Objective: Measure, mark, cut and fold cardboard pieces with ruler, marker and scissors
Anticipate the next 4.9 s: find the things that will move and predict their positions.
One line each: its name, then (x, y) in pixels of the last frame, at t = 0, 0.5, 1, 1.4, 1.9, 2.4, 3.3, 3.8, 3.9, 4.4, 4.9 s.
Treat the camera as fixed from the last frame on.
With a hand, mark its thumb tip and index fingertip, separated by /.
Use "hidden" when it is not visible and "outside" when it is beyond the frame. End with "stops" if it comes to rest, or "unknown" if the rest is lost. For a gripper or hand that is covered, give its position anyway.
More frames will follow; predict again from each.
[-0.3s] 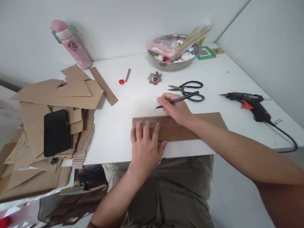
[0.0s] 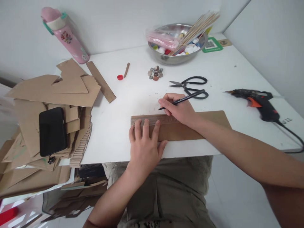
wide rectangular cardboard strip: (180, 127) (180, 127) (180, 127) (180, 127) (180, 127) (180, 127) (180, 127) (180, 127) (180, 127) (181, 126) (180, 134)
clear plastic ruler: (159, 121) (159, 121) (159, 121) (159, 121) (159, 121) (159, 121) (162, 123) (208, 109) (213, 110) (213, 119) (214, 121)
black marker pen: (182, 99) (184, 102) (182, 102) (181, 102) (182, 101) (182, 101) (187, 142) (233, 140) (247, 146) (256, 153) (269, 164)
left hand: (163, 137)/(158, 121) (163, 138)/(157, 122) (163, 138)/(157, 122) (163, 138)/(157, 122) (164, 137)/(158, 122) (163, 137)/(158, 122) (158, 137)/(149, 116) (145, 131)/(145, 109) (144, 131)/(145, 108) (181, 140)/(179, 117) (179, 144)/(185, 133)
right hand: (151, 99)/(163, 109) (154, 106)/(169, 105) (160, 110)/(172, 109) (161, 109)/(172, 107) (162, 111)/(170, 109) (162, 110)/(171, 109) (179, 127)/(177, 133) (225, 131)/(234, 131) (234, 133)/(248, 133) (222, 124)/(250, 135) (241, 137)/(249, 142)

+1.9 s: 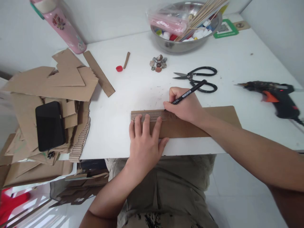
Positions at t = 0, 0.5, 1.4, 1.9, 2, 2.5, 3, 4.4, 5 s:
wide rectangular cardboard strip: (184, 123) (184, 123) (184, 123) (184, 123) (184, 123) (184, 122) (183, 131) (156, 162) (152, 168)
clear plastic ruler: (161, 117) (161, 117) (164, 119) (215, 104) (221, 104) (221, 114) (222, 117) hidden (177, 109)
black marker pen: (186, 94) (186, 94) (190, 138) (241, 138) (257, 144) (268, 153) (284, 167) hidden (185, 128)
left hand: (165, 134)/(159, 117) (164, 133)/(160, 117) (159, 133)/(150, 111) (145, 127)/(146, 104) (144, 126)/(146, 102) (183, 136)/(183, 112) (181, 141)/(188, 130) (153, 134)/(156, 114) (154, 131)/(153, 123)
right hand: (164, 105)/(173, 103) (164, 105)/(174, 103) (182, 123)/(179, 130) (233, 128)/(245, 129) (244, 130)/(261, 132) (232, 121)/(263, 134) (255, 137)/(262, 141) unknown

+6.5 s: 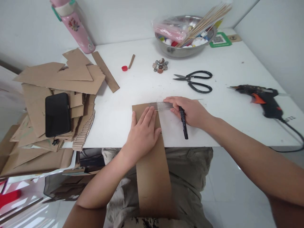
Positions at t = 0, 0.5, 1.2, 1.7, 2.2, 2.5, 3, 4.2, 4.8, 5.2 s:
clear plastic ruler: (178, 105) (178, 105) (176, 105) (176, 105) (176, 105) (176, 105) (176, 105) (146, 127) stops
black marker pen: (183, 120) (182, 116) (162, 87) (158, 87) (158, 87) (179, 97) (192, 116) (157, 137) (177, 150) (176, 151)
left hand: (154, 126)/(155, 111) (154, 126)/(154, 111) (155, 125)/(156, 110) (155, 125)/(155, 109) (155, 125)/(156, 110) (154, 126)/(155, 110) (146, 125)/(144, 99) (135, 118)/(140, 101) (141, 125)/(145, 110) (145, 123)/(146, 109)
right hand: (171, 108)/(176, 113) (165, 107)/(172, 107) (144, 95)/(152, 96) (147, 99)/(150, 97) (146, 98)/(150, 97) (158, 89)/(163, 95) (180, 114)/(188, 111) (149, 132)/(156, 129) (156, 157)/(163, 143) (156, 154)/(159, 139)

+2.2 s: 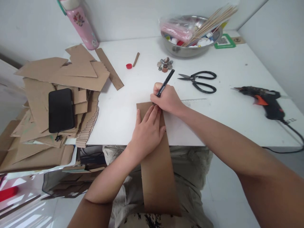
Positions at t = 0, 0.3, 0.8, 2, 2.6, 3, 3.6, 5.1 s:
clear plastic ruler: (181, 104) (181, 104) (181, 105) (151, 125) (149, 126) (151, 125) stops
black marker pen: (164, 85) (185, 96) (196, 116) (163, 135) (181, 149) (180, 149) (180, 150) (193, 119)
left hand: (159, 124)/(160, 108) (158, 124)/(159, 109) (150, 123)/(150, 97) (139, 116)/(144, 100) (145, 124)/(149, 109) (149, 122)/(150, 107) stops
right hand: (150, 96)/(155, 95) (164, 88)/(169, 94) (184, 113)/(193, 110) (155, 130)/(162, 127) (160, 155)/(167, 141) (160, 152)/(163, 138) (159, 154)/(164, 141) (169, 111)/(166, 115)

